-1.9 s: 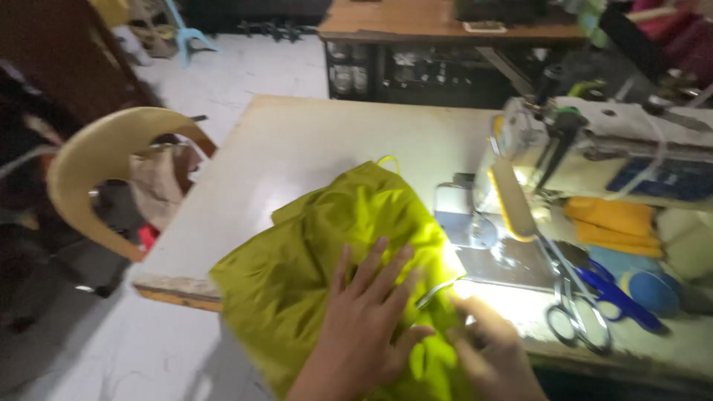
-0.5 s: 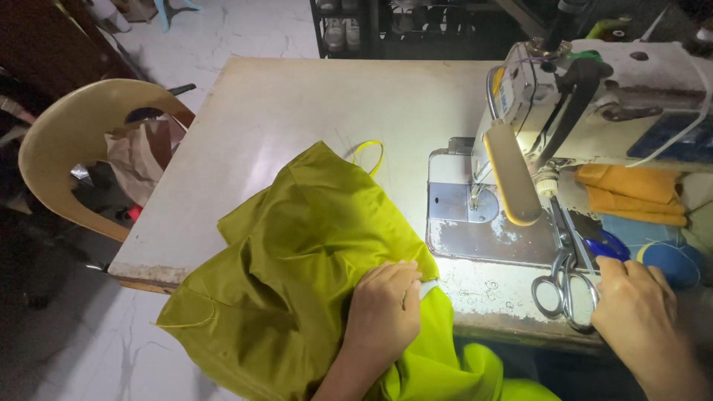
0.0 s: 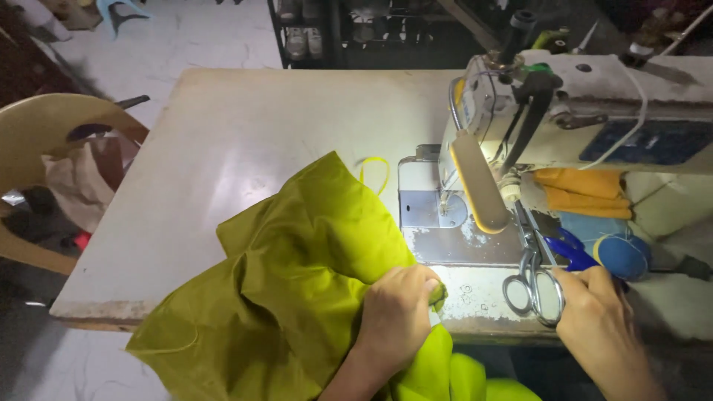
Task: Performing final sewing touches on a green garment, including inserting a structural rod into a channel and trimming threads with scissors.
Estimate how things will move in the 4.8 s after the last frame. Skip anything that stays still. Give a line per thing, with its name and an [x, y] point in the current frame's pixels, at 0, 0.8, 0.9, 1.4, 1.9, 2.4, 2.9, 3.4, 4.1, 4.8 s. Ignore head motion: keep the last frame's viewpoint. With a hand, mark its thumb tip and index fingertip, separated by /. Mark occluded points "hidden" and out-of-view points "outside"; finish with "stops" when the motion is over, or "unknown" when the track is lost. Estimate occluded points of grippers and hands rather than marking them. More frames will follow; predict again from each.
green satin garment: [301, 290] [297, 285] [296, 286] [297, 288] [300, 279] [293, 288] [294, 288] [302, 278] [313, 267] [309, 272]
blue thread snips: [573, 252] [573, 252] [573, 252] [573, 252] [573, 252] [551, 237] [450, 301] [456, 297] [571, 222] [584, 239]
thin white boning rod: [541, 238] [541, 238] [541, 238] [541, 238] [541, 238] [541, 238] [541, 238] [541, 238] [541, 238] [537, 221]
left hand: [429, 282]/[432, 287] [420, 278]/[425, 279] [420, 278]/[425, 278] [417, 277]/[424, 277] [411, 306]/[442, 310] [407, 292]/[446, 277] [409, 303]/[451, 278] [414, 297]/[452, 274] [414, 285]/[431, 255] [413, 284]/[423, 256]
right hand: [573, 301]/[554, 273] [457, 297]/[459, 310] [471, 297]/[476, 313] [551, 289]/[544, 265] [598, 275]/[593, 257] [550, 245]/[571, 229] [460, 315]/[455, 298] [454, 313]/[452, 300] [554, 234]/[576, 236] [542, 241]/[544, 236]

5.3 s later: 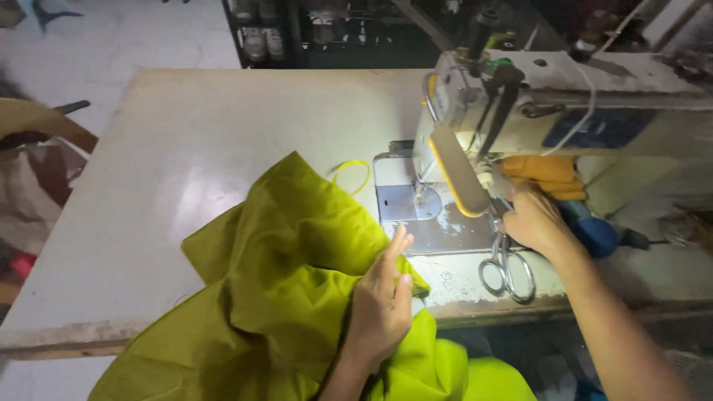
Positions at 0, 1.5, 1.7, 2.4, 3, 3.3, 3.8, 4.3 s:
thin white boning rod: [507, 205] [599, 284] [573, 297] [535, 276] [545, 291] [540, 291] [539, 291] [528, 317]
left hand: [403, 275]/[402, 230] [409, 282]/[420, 287] [417, 292]/[421, 285] [401, 281]/[409, 280] stops
right hand: [512, 216]/[512, 196] [505, 278]/[506, 273] [474, 299]/[481, 300] [458, 288]/[465, 283] [447, 296]/[471, 293] [440, 296]/[463, 293] [440, 297]/[461, 293] [438, 307]/[453, 301]

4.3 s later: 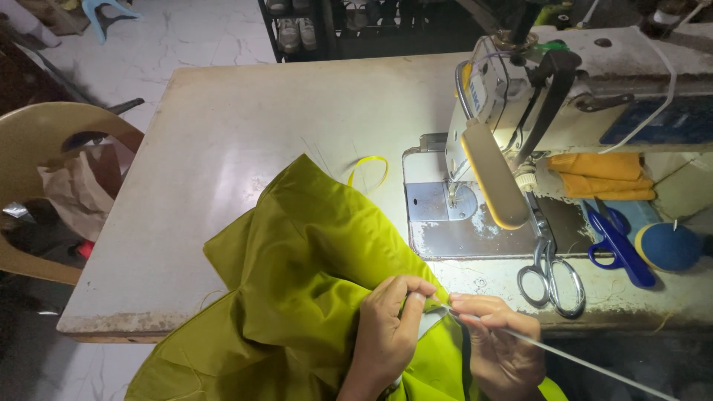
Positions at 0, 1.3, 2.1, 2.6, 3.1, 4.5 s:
thin white boning rod: [566, 355] [565, 357] [581, 346] [580, 334] [584, 338] [529, 370]
left hand: [418, 291]/[431, 296] [417, 292]/[430, 297] [427, 310]/[436, 313] [428, 309]/[439, 318] [428, 311]/[440, 319] [418, 310]/[424, 310]
right hand: [465, 322]/[481, 318] [466, 321]/[484, 320] [466, 318]/[482, 315] [464, 316]/[482, 311] [469, 321]/[486, 316] [470, 334]/[465, 336]

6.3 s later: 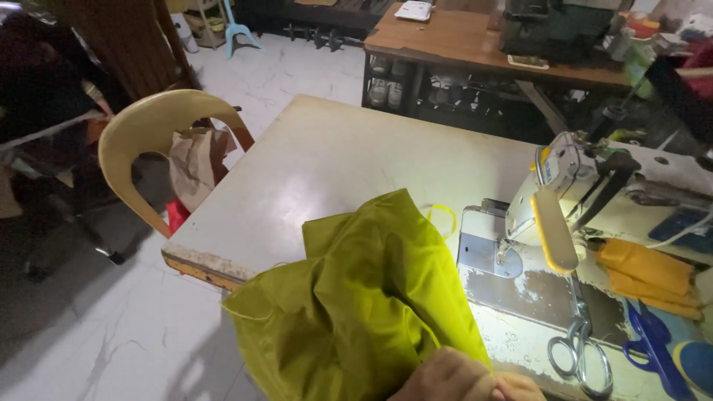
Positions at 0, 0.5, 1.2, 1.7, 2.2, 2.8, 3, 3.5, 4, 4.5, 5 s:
green satin garment: [356, 306] [342, 310] [351, 306] [349, 304] [348, 304] [349, 306] [348, 308] [352, 308] [402, 279] [392, 308] [360, 305]
left hand: [492, 385]/[484, 381] [456, 339]/[456, 348] [455, 349]/[457, 352] [448, 320]/[448, 318] [450, 330]/[450, 328] [449, 332]/[452, 326] [450, 337]/[453, 334] [440, 347]/[452, 336] [419, 133]/[411, 138] [284, 232]/[261, 207] [239, 297]/[236, 298]

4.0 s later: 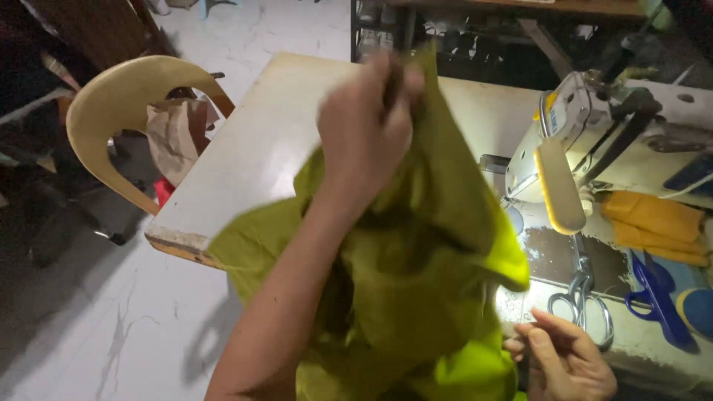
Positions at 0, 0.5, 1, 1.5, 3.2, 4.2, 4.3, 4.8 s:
green satin garment: [390, 251] [385, 279] [353, 277] [348, 229] [375, 255] [371, 250] [381, 250] [370, 246]
left hand: [399, 90]/[390, 96] [266, 209]/[241, 183] [227, 277]/[223, 278] outside/[422, 21] [379, 223]/[362, 178] [334, 273]/[313, 220] [369, 270]/[359, 223] [448, 284]/[460, 279]
right hand: [531, 337]/[535, 317] [434, 368]/[419, 363] [412, 376]/[422, 378] [500, 303]/[480, 290] unknown

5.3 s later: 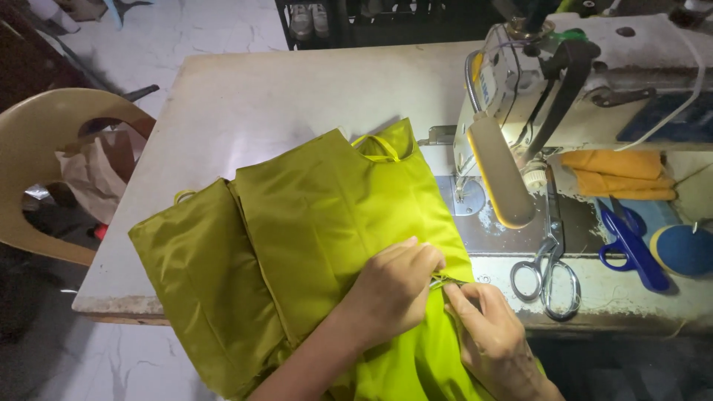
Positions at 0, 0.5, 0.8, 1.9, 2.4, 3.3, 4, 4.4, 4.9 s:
green satin garment: [317, 267] [337, 235] [349, 224] [347, 279] [335, 276] [325, 268] [317, 267] stops
left hand: [415, 275]/[432, 274] [430, 289]/[442, 275] [436, 274]/[432, 276] [368, 146]/[334, 158] [377, 156]/[345, 171] [406, 283]/[417, 276] [421, 264]/[414, 271] [400, 268]/[410, 274] [401, 262]/[413, 265]
right hand: [459, 305]/[450, 283] [461, 313]/[450, 282] [479, 300]/[481, 275] [465, 270]/[472, 236] [427, 321]/[426, 304] [432, 318]/[436, 269] [429, 311]/[426, 271] [446, 282]/[437, 268] [434, 259]/[434, 254]

